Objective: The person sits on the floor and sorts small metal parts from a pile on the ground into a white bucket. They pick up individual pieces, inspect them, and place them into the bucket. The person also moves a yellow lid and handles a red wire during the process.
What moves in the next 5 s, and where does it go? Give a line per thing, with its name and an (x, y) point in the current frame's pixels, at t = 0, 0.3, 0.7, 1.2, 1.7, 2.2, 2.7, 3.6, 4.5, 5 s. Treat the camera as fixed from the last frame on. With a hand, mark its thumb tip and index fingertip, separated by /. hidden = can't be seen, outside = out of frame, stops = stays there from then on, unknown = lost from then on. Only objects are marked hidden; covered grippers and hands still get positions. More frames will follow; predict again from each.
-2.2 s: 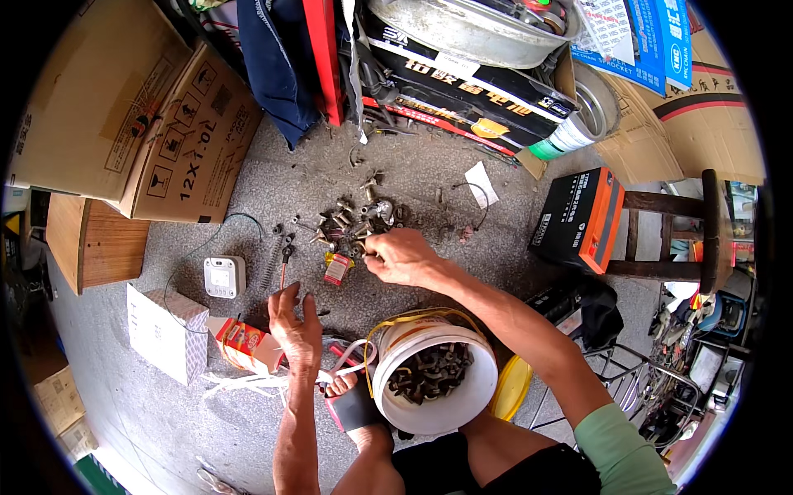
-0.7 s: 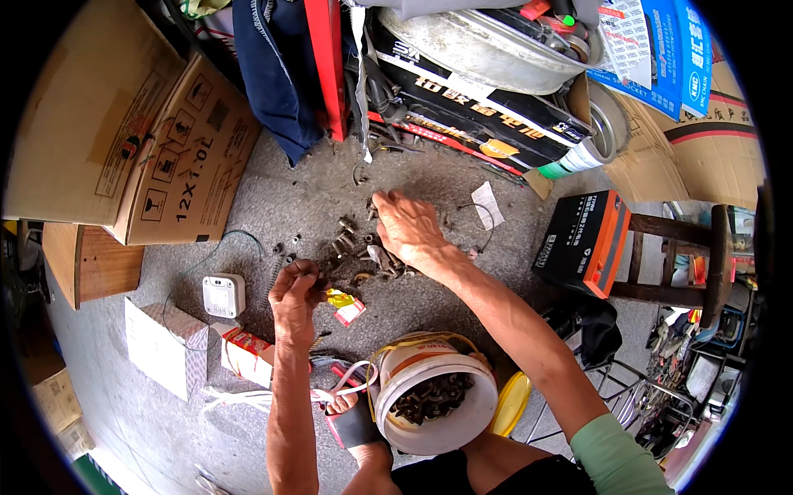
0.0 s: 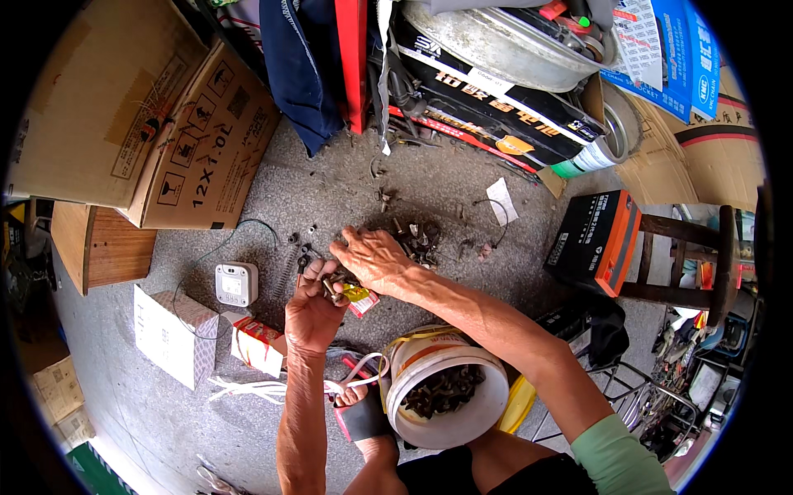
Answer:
handful of dark metal bolts: (328, 286) (327, 289) (318, 301) (337, 310) (430, 411) hidden hidden hidden hidden hidden
handful of silver metal bolts: (347, 251) (350, 251) (385, 235) (393, 248) (462, 410) hidden hidden hidden hidden hidden
left hand: (312, 285)/(320, 262) (313, 285)/(321, 266) (305, 288)/(325, 276) (319, 289)/(339, 279) (432, 419)/(444, 408) (413, 370)/(415, 349) (350, 282)/(346, 269) (348, 281)/(344, 274) (439, 406)/(440, 389) (439, 398)/(440, 386)
right hand: (354, 261)/(340, 243) (359, 259)/(346, 241) (379, 228)/(372, 223) (399, 226)/(382, 234) (471, 423)/(459, 417) (453, 350)/(452, 340) (404, 279)/(396, 265) (403, 275)/(407, 262) (455, 299)/(452, 288) (461, 267)/(456, 255)

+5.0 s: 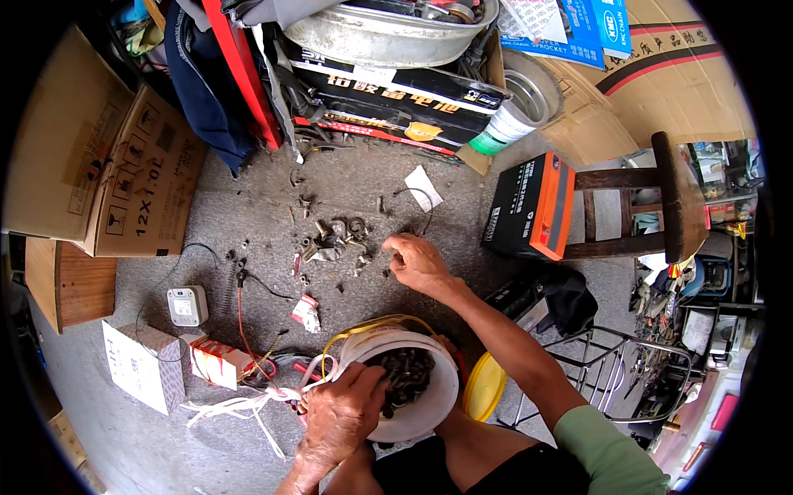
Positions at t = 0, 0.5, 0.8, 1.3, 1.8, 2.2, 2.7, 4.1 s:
left hand: (383, 387)/(381, 375) (380, 384)/(379, 374) (380, 384)/(379, 374) (378, 382)/(379, 372) (377, 380)/(377, 370) (379, 378)/(378, 368) (374, 380)/(374, 370) (288, 290)/(286, 281)
right hand: (396, 259)/(388, 248) (370, 257)/(369, 243) (384, 254)/(386, 238) (419, 270)/(418, 264) (404, 248)/(404, 233) (387, 217)/(390, 210) (389, 217)/(390, 214) (350, 234)/(350, 243)

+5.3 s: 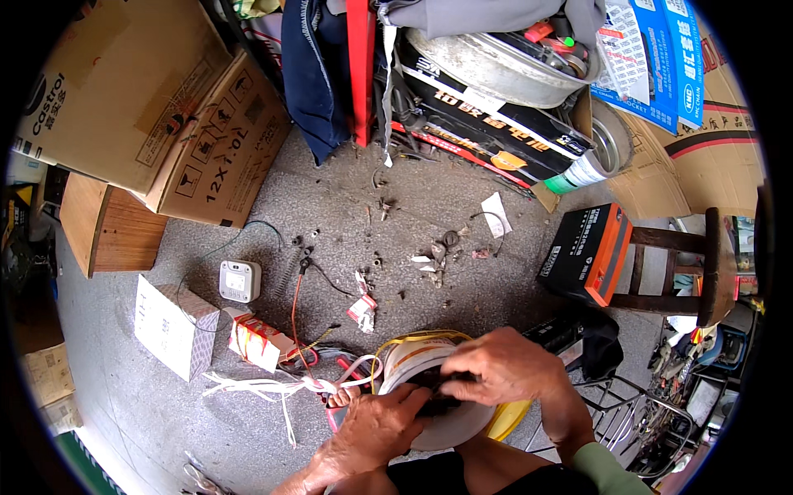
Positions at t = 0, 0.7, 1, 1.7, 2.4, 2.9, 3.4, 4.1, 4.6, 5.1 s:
bundled white cord: (275, 387) (275, 387) (275, 387) (275, 387) (275, 387) (275, 387) (275, 387) (261, 403) stops
left hand: (426, 418)/(424, 395) (321, 293)/(317, 288) (307, 242)/(295, 235) (368, 269)/(368, 266) (398, 273)/(403, 273) (399, 281)/(398, 283) (395, 295)/(392, 291) (343, 411)/(339, 404) (378, 326)/(384, 321) (365, 320)/(373, 318)
right hand: (449, 386)/(458, 371) (414, 247)/(414, 237) (418, 245)/(419, 231) (439, 249)/(437, 250) (421, 281)/(403, 271) (418, 284)/(415, 273) (438, 263)/(423, 265) (453, 382)/(456, 377) (440, 300)/(441, 299) (455, 258)/(459, 247)

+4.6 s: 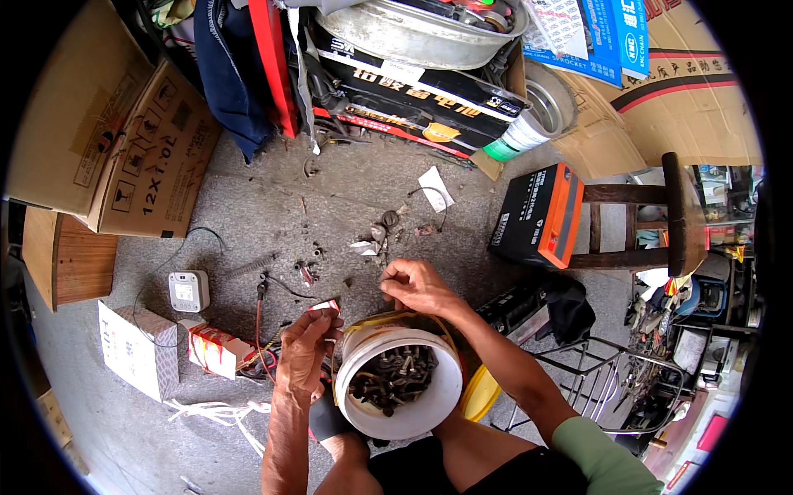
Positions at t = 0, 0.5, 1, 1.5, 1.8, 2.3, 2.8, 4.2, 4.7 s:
left hand: (324, 318)/(331, 313) (311, 314)/(320, 311) (307, 296)/(328, 291) (345, 304)/(340, 290) (352, 309)/(347, 300) (278, 295)/(276, 291) (243, 301)/(238, 299) (261, 316)/(277, 299) (288, 319)/(295, 292)
right hand: (386, 283)/(387, 283) (397, 240)/(400, 228) (374, 264)/(368, 266) (349, 283)/(337, 285) (345, 293)/(340, 290) (369, 267)/(359, 265) (333, 269)/(334, 268) (330, 261)/(334, 259) (352, 249)/(348, 254)

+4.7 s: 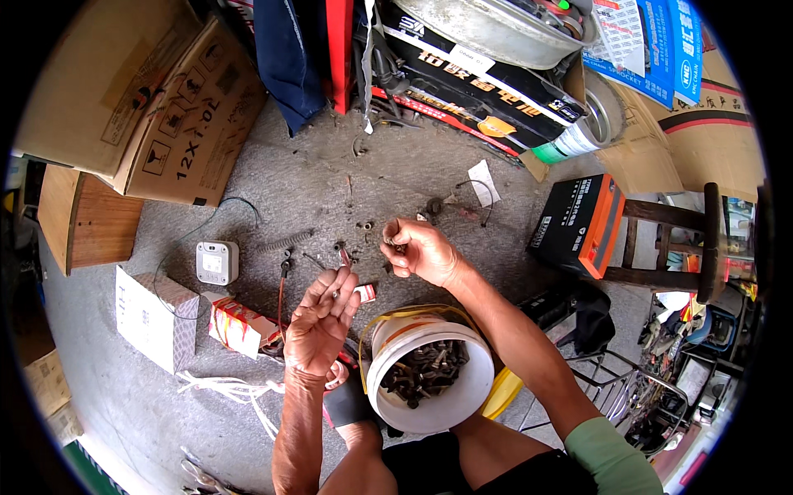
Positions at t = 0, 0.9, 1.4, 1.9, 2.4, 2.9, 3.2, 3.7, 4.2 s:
handful of small nuts and washers: (337, 295) (333, 309) (341, 299) (332, 308) (329, 317) (338, 315) (347, 304) (327, 328) (333, 327)
left hand: (322, 302)/(332, 274) (328, 304)/(332, 290) (285, 285)/(353, 270) (316, 303)/(334, 284) (318, 308)/(331, 294) (328, 301)/(344, 292) (329, 288)/(352, 286) (323, 308)/(334, 311) (343, 306)/(347, 311)
right hand: (395, 235)/(390, 240) (428, 246)/(427, 246) (427, 235)/(428, 227) (433, 245)/(432, 239) (418, 254)/(417, 248) (389, 267)/(388, 260) (364, 294)/(362, 283) (370, 231)/(375, 229) (359, 260)/(360, 253)

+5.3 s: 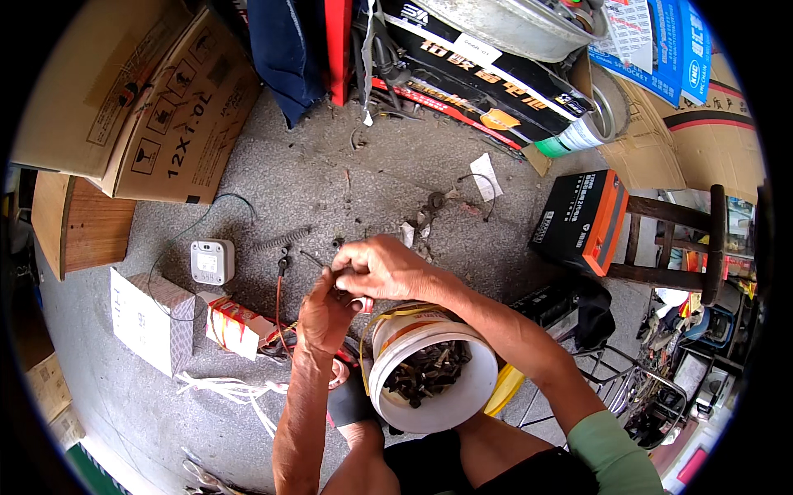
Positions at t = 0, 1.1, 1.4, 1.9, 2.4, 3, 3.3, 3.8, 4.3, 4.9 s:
handful of small nuts and washers: (337, 295) (347, 312) (342, 313) (323, 305) hidden hidden hidden hidden (345, 302) (350, 291)
left hand: (323, 271)/(345, 272) (330, 293)/(350, 293) (330, 289)/(348, 298) (323, 279)/(333, 302) (331, 285)/(339, 311) (332, 286)/(341, 312) (332, 286)/(341, 311) (300, 253)/(323, 249) (326, 285)/(348, 289) (331, 272)/(353, 274)
right hand: (348, 277)/(348, 266) (373, 289)/(372, 278) (397, 247)/(394, 234) (378, 169)/(376, 162) (375, 143)/(368, 114) (372, 139)/(374, 137) (361, 176)/(358, 168) (327, 251)/(335, 242) (412, 123)/(410, 116) (387, 198)/(386, 195)

